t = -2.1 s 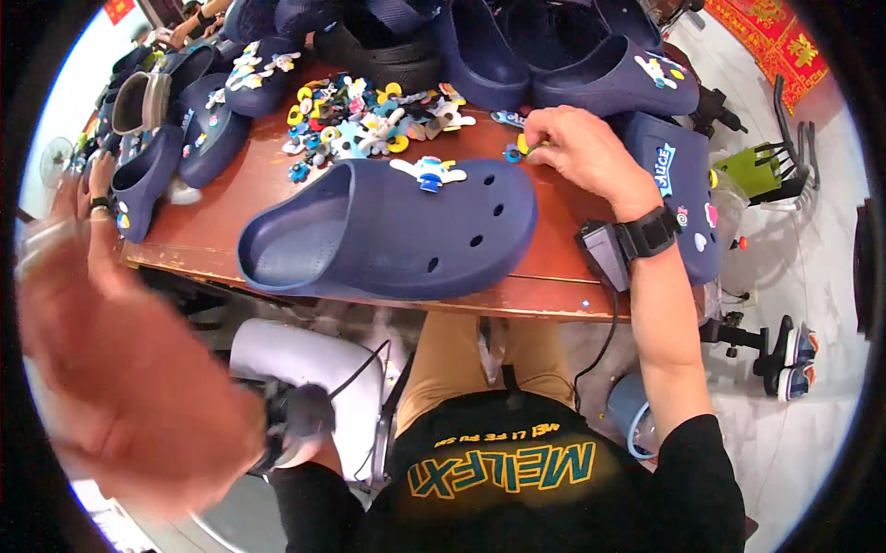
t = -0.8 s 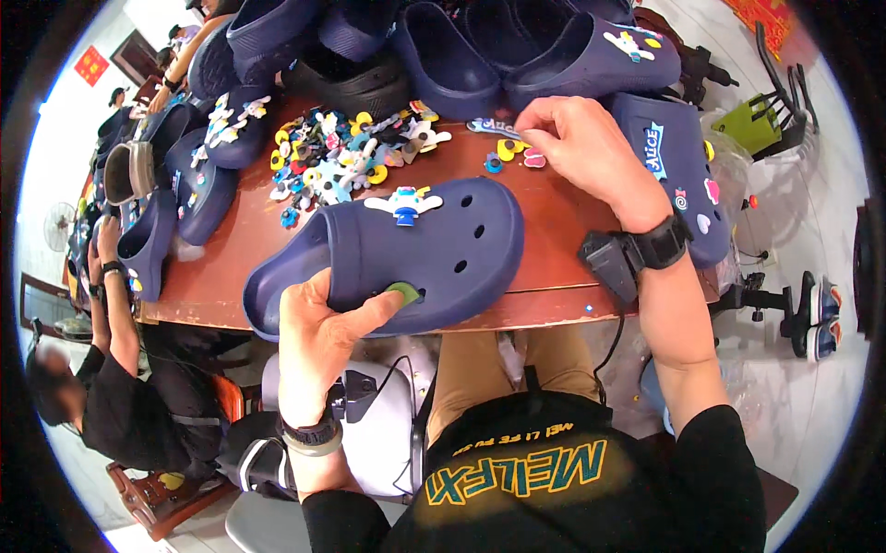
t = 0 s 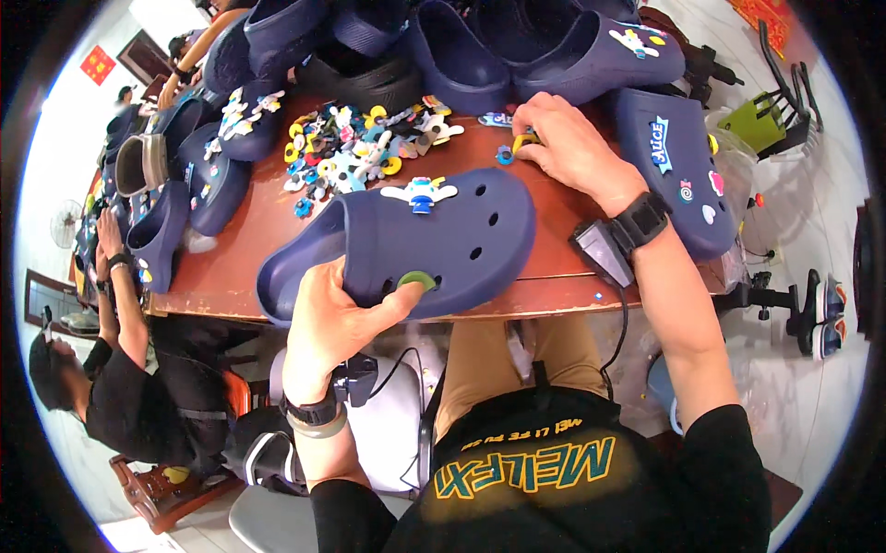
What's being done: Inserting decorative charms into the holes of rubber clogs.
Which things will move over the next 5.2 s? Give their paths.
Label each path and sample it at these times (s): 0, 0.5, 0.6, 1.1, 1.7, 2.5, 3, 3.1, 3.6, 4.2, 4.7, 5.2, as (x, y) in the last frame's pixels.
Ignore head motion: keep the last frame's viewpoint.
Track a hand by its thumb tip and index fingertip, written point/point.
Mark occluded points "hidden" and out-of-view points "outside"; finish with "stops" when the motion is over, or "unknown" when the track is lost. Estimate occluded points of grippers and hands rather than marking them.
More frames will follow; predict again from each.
green semicircle charm: (417, 281) (413, 283) (414, 282) (412, 279) (413, 271) (395, 275) stops
yellow heart charm: (521, 142) (476, 241) (476, 251) (465, 251) (455, 236) (454, 248) stops
blue swirl lollipop charm: (504, 155) (504, 155) (504, 155) (504, 155) (504, 155) (504, 155) (487, 153) (476, 172) (461, 186) stops
pink slippers charm: (544, 150) (544, 150) (544, 150) (544, 150) (544, 150) (544, 150) (544, 150) (544, 150) (544, 150) (544, 150) (544, 150) (526, 144)
left hand: (415, 289)/(400, 283) (426, 290)/(406, 271) (428, 290)/(408, 270) (428, 291)/(396, 274) (423, 286)/(396, 272) (398, 290)/(383, 270) (397, 289)/(382, 268) (397, 290)/(381, 270) (405, 288)/(383, 266) (404, 289)/(381, 264) (399, 288)/(380, 267) (397, 286)/(382, 264)
right hand: (520, 147)/(518, 131) (505, 260)/(486, 242) (512, 268)/(486, 249) (513, 287)/(489, 259) (473, 232)/(452, 173) (511, 143)/(509, 135) (486, 164)/(484, 149) (479, 185)/(475, 171) (481, 200)/(478, 194) (465, 198)/(459, 177) (537, 134)/(534, 133) (526, 156)/(527, 150)

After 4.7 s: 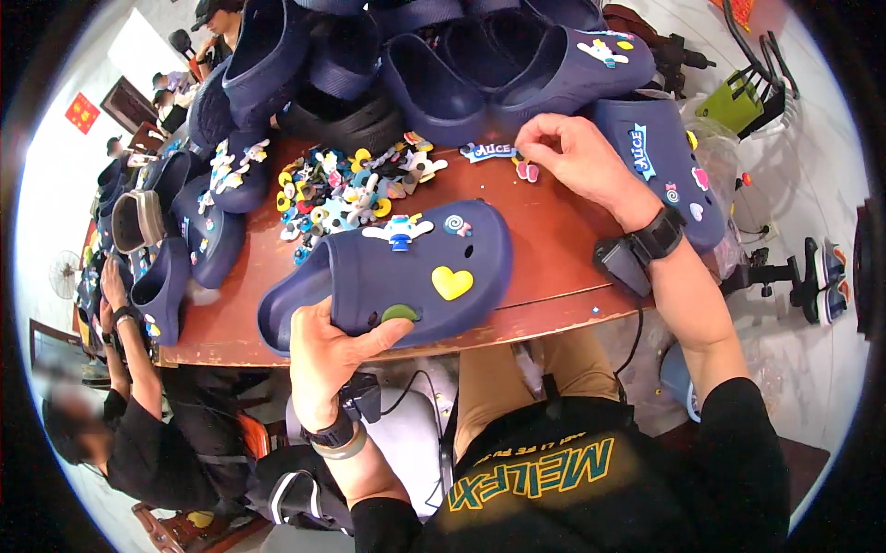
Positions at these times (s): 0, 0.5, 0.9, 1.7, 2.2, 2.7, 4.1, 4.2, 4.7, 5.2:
navy blue rubber clog: (388, 276) (387, 278) (384, 283) (385, 280) (377, 280) (383, 290) (535, 15) (532, 18) (520, 35) (520, 35)
pink slippers charm: (527, 170) (508, 171) (469, 248) (472, 252) (463, 60) stops
left hand: (403, 325)/(382, 307) (401, 324)/(384, 304) (406, 322)/(383, 303) (405, 318)/(386, 299) (299, 287)/(321, 316) (337, 345)/(311, 335) (400, 280)/(340, 256) (402, 279)/(340, 256) (397, 275)/(341, 256) (390, 274)/(339, 263)
right hand: (517, 158)/(515, 157) (510, 182)/(510, 175) (471, 258)/(470, 223) (475, 257)/(449, 211) (449, 211)/(442, 213) (448, 255)/(430, 241) (537, 42)/(522, 44) (534, 46)/(517, 49) (533, 71)/(516, 76) (497, 109)/(481, 105)

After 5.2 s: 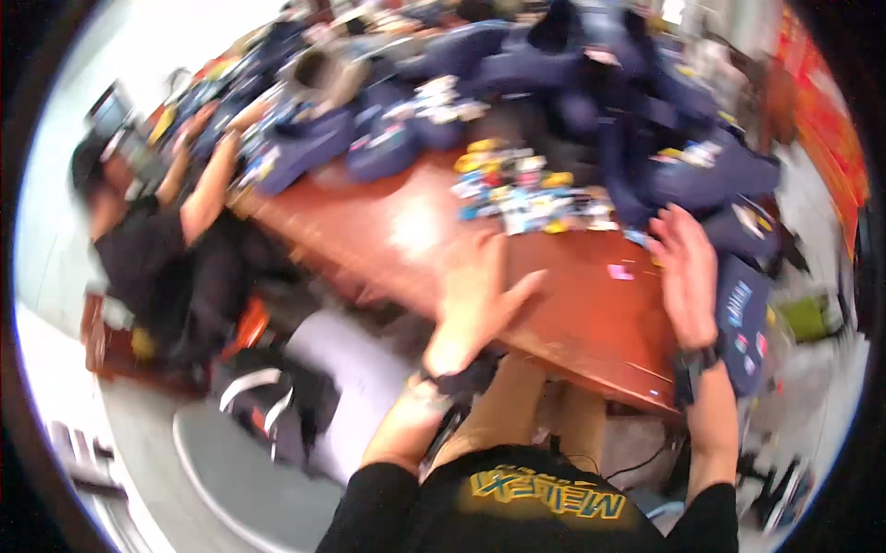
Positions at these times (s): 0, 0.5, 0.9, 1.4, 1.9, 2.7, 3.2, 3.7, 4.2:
navy blue rubber clog: (709, 171) (709, 171) (709, 171) (709, 171) (709, 171) (709, 171) (715, 169) (709, 172) (744, 187)
left hand: (535, 276)/(501, 239) (517, 294)/(493, 265) (466, 359)/(435, 335) (497, 431)/(494, 418) (540, 399)/(552, 369) (732, 305)/(739, 274) (698, 178)/(684, 146) (689, 217)/(666, 155) (729, 245)/(732, 167)
right hand: (683, 219)/(671, 207) (548, 307)/(559, 307) (553, 308)/(556, 305) (529, 326)/(537, 320) (514, 322)/(526, 315) (491, 306)/(501, 294) (490, 314)/(496, 306) (501, 314)/(504, 308) (554, 301)/(546, 285)

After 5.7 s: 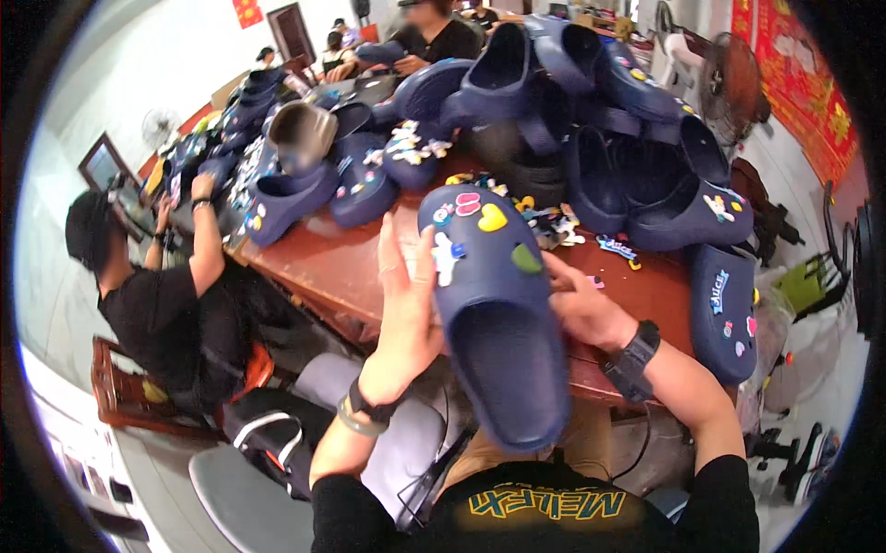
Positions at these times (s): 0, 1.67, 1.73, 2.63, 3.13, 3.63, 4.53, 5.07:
navy blue rubber clog: (496, 307) (493, 305) (494, 305) (488, 303) (472, 303) (457, 303) stops
white and blue bunny charm: (446, 257) (535, 235) (535, 234) hidden hidden hidden (615, 248) (615, 248)
left hand: (440, 308)/(432, 228) (542, 323)/(517, 314) (543, 323)/(518, 315) (519, 317)/(503, 301) (538, 346)/(519, 337) (550, 384)/(525, 361) (471, 448)/(467, 451) (448, 451)/(443, 451)
right hand: (542, 300)/(517, 246) (528, 247)/(537, 249) (527, 248)/(536, 250) (578, 237)/(589, 243) unknown

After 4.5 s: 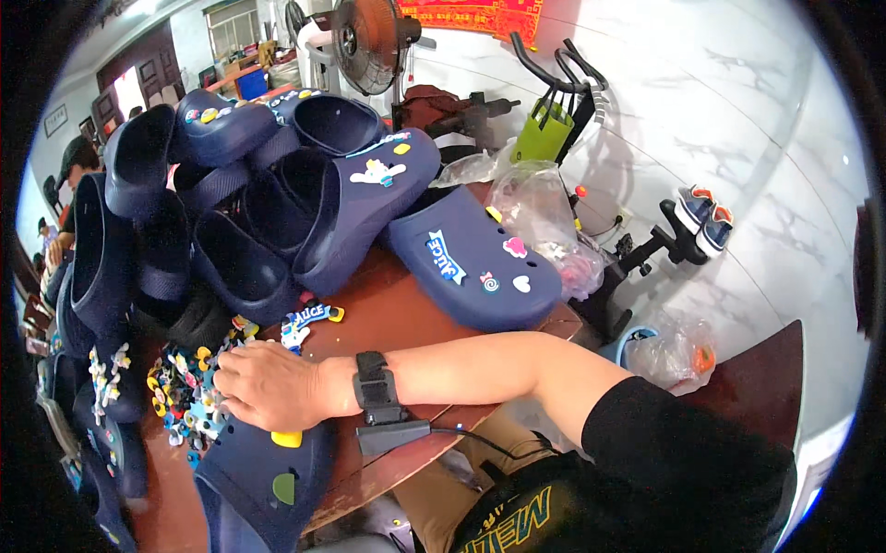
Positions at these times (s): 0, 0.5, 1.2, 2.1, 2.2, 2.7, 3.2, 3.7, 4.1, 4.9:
navy blue rubber clog: (263, 470) (263, 470) (270, 439) (268, 442) (264, 440) (267, 447) (259, 445) (258, 446) (259, 439) (265, 443)
yellow heart charm: (287, 438) (287, 438) (287, 438) (287, 438) (287, 438) (287, 438) (287, 438) (287, 438) (287, 438) (276, 408)
left hand: (425, 519)/(425, 521) (415, 538)/(414, 539) (282, 481)/(250, 490) (251, 443)/(250, 461) (246, 454)/(248, 472) (239, 452)/(240, 466) (229, 448)/(230, 463) (230, 447)/(228, 460) (236, 449)/(230, 461) (242, 448)/(238, 461)
right hand: (231, 405)/(237, 392) (231, 418)/(235, 403) (247, 371)/(256, 361) (250, 332)/(266, 331) (253, 324)/(280, 319) (298, 414)/(245, 387) (262, 393)/(246, 379) (254, 376)/(245, 370) (251, 327)/(256, 339) (276, 410)/(238, 381)

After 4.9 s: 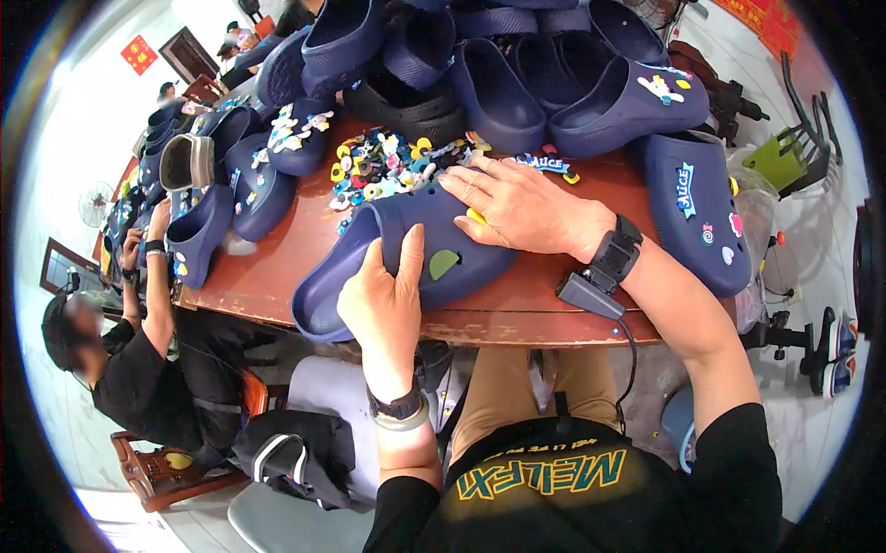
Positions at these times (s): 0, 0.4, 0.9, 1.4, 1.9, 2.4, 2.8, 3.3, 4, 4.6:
navy blue rubber clog: (413, 253) (410, 255) (413, 255) (416, 248) (412, 244) (417, 235) (419, 237) (416, 238) (395, 271) (395, 272)
green semicircle charm: (443, 263) (443, 263) (443, 263) (443, 263) (431, 271) (424, 271) hidden hidden (509, 209) (509, 209)
yellow heart charm: (476, 216) (479, 215) (483, 215) (507, 195) (528, 177) stops
left hand: (415, 233)/(394, 247) (418, 230)/(389, 245) (419, 232)/(390, 249) (415, 231)/(396, 253) (396, 243)/(399, 256) (391, 241)/(390, 268) (391, 243)/(391, 266) (390, 241)/(390, 261) (353, 283)/(359, 300) (364, 291)/(367, 308)
right hand: (464, 223)/(446, 179) (462, 217)/(451, 183) (460, 230)/(449, 175) (493, 148)/(497, 149) (423, 289)/(430, 257) (411, 292)/(427, 260) (410, 284)/(432, 270) (422, 287)/(433, 283) (535, 158)/(532, 152) (546, 154)/(540, 144)

